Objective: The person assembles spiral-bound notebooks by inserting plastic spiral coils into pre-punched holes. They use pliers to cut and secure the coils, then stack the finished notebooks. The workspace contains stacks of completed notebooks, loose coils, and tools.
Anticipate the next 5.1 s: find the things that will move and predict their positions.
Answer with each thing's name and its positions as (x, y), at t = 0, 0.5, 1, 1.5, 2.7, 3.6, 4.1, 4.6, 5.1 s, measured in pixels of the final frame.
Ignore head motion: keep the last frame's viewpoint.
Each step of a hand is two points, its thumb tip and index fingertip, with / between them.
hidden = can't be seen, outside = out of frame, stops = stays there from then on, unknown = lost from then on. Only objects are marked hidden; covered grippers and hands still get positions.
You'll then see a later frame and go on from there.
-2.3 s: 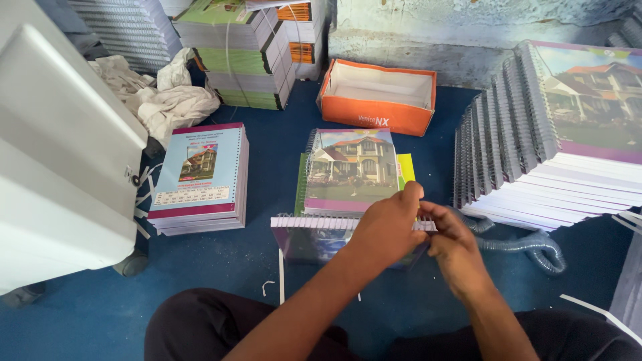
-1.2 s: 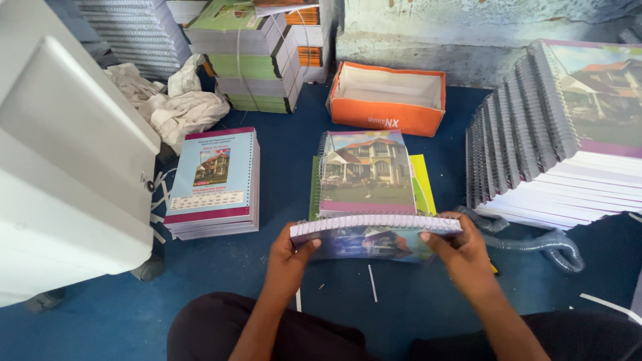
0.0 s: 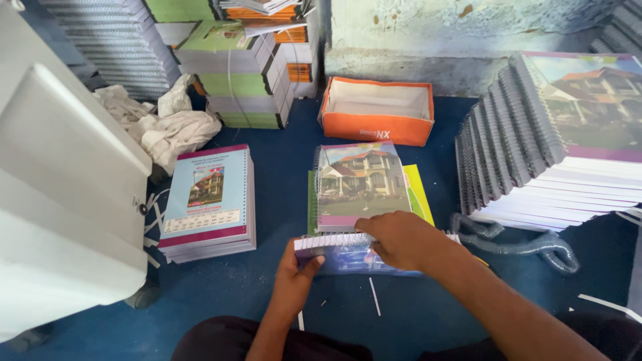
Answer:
purple spiral notebook with house cover: (363, 255) (397, 234) (505, 154) (622, 95) (597, 100) (599, 101) (599, 99) stops
left hand: (322, 257)/(315, 241) (292, 241)/(277, 228) (431, 190)/(429, 178) (563, 94)/(554, 98) (562, 88)/(540, 90) (585, 141)/(563, 103) (591, 145)/(561, 106) (591, 164)/(559, 109) (459, 166)/(444, 138)
right hand: (374, 249)/(360, 230) (414, 216)/(404, 196) (573, 135)/(564, 121) outside outside outside outside outside (534, 118)/(543, 95)

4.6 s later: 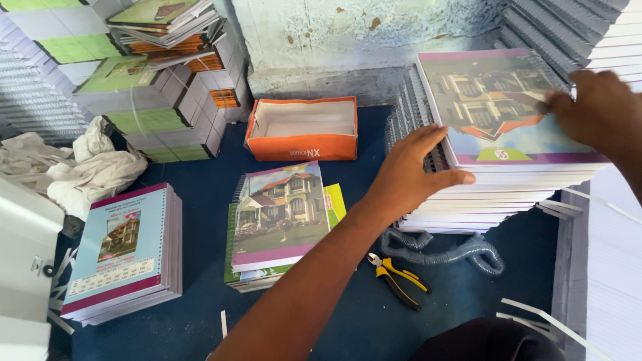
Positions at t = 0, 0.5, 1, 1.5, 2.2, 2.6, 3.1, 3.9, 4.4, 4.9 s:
purple spiral notebook with house cover: (279, 214) (279, 214) (279, 214) (282, 216) (289, 213) (289, 203) (280, 201) (302, 284) (299, 282) (298, 280)
left hand: (471, 182)/(444, 128) (354, 196)/(341, 167) (234, 252)/(232, 238) (241, 242)/(236, 232) (255, 207)/(254, 217) (269, 191)/(265, 188) (273, 199)/(267, 178) (269, 285)/(283, 263) (249, 286)/(252, 251) (237, 290)/(234, 275)
right hand: (549, 97)/(578, 99) (412, 143)/(422, 118) (332, 227)/(333, 215) (330, 245)/(333, 226) (327, 246)/(329, 232) (329, 244)/(332, 230) (342, 234)/(346, 211) (348, 275)/(351, 260) stops

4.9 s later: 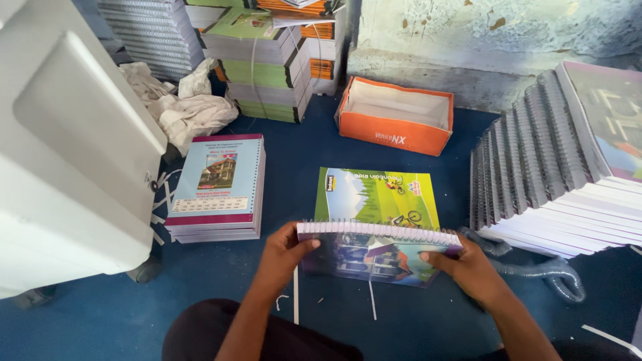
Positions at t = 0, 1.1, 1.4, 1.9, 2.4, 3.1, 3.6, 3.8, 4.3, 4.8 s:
purple spiral notebook with house cover: (376, 251) (380, 245) (388, 249) (381, 250) (374, 245) (368, 243) stops
left hand: (317, 244)/(315, 230) (321, 227)/(327, 204) (392, 252)/(398, 226) (410, 263)/(412, 225) (418, 248)/(417, 234) (449, 247)/(456, 224) (441, 258)/(449, 230) (446, 252)/(443, 229) (446, 257)/(448, 233) (460, 258)/(451, 239)
right hand: (424, 258)/(424, 244) (426, 261)/(423, 241) (426, 265)/(423, 247) (427, 263)/(425, 245) (426, 268)/(424, 247) (435, 261)/(429, 249) (434, 263)/(428, 248) (434, 263)/(428, 251) (433, 264)/(428, 251) (437, 267)/(433, 254)

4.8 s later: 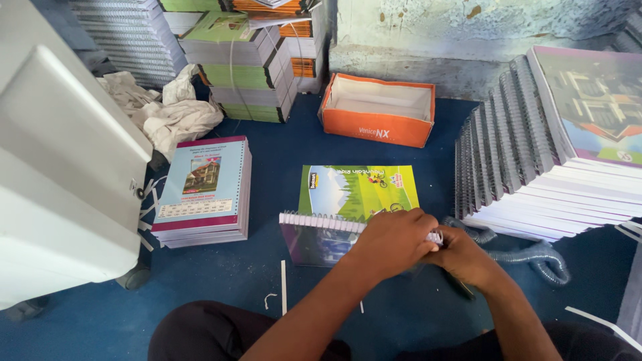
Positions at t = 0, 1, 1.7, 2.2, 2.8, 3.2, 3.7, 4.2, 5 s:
purple spiral notebook with house cover: (346, 240) (343, 244) (347, 242) (349, 241) (349, 241) (348, 241) (345, 241) (345, 242) (361, 242)
left hand: (436, 249)/(427, 230) (433, 237)/(426, 225) (432, 232)/(432, 219) (432, 233)/(438, 224) (432, 234)/(439, 226) (433, 235)/(430, 233) (429, 236)/(430, 224) (427, 237)/(424, 225) (344, 227)/(349, 223)
right hand: (419, 259)/(416, 246) (444, 233)/(432, 227) (442, 233)/(433, 227) (445, 227)/(437, 225) (449, 227)/(439, 226) (448, 225)/(434, 223) (445, 224)/(440, 226) (440, 229)/(434, 229) (406, 240)/(412, 230)

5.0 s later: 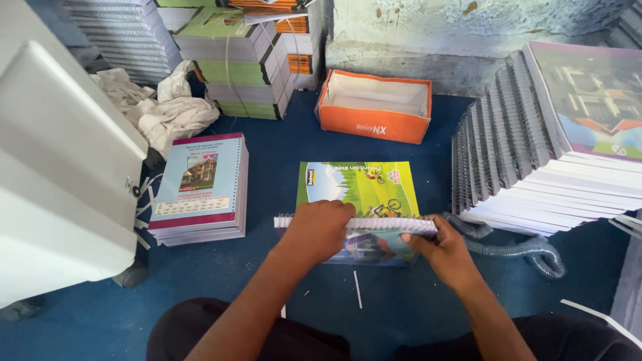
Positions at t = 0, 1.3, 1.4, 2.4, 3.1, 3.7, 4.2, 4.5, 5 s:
purple spiral notebook with house cover: (359, 239) (379, 231) (381, 225) (406, 229) (405, 255) (350, 241) (342, 241) (332, 243) (332, 244)
left hand: (342, 223)/(346, 219) (364, 221)/(360, 210) (371, 208)/(367, 195) (385, 199)/(419, 158) (369, 242)/(367, 218) (336, 237)/(336, 222) (369, 245)/(370, 216) (411, 238)/(414, 210) (414, 234)/(414, 209)
right hand: (403, 236)/(410, 226) (458, 212)/(478, 202) (473, 212)/(472, 214) (426, 223)/(405, 220) (419, 235)/(394, 239) (439, 227)/(412, 215) (402, 240)/(400, 226) (403, 241)/(400, 228) (423, 228)/(415, 223)

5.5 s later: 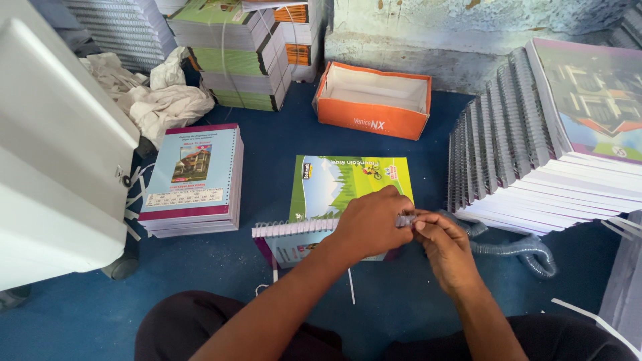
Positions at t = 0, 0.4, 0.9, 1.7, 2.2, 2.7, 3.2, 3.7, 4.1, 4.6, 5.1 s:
purple spiral notebook with house cover: (325, 238) (324, 236) (326, 237) (327, 235) (326, 234) (326, 236) (324, 240) (334, 231) stops
left hand: (409, 235)/(406, 216) (409, 231)/(406, 215) (409, 228)/(403, 212) (408, 227)/(412, 218) (409, 229)/(410, 212) (408, 235)/(404, 216) (393, 238)/(401, 199) (247, 237)/(231, 192) (284, 226)/(281, 216) (290, 235)/(283, 219) (278, 227)/(257, 196)
right hand: (421, 224)/(416, 222) (419, 221)/(414, 224) (416, 224)/(412, 229) (421, 216)/(419, 216) (421, 215)/(417, 218) (417, 220)/(412, 222) (393, 243)/(396, 209) (388, 236)/(390, 223) (388, 238)/(395, 223) (389, 239)/(392, 225) (388, 241)/(391, 226)

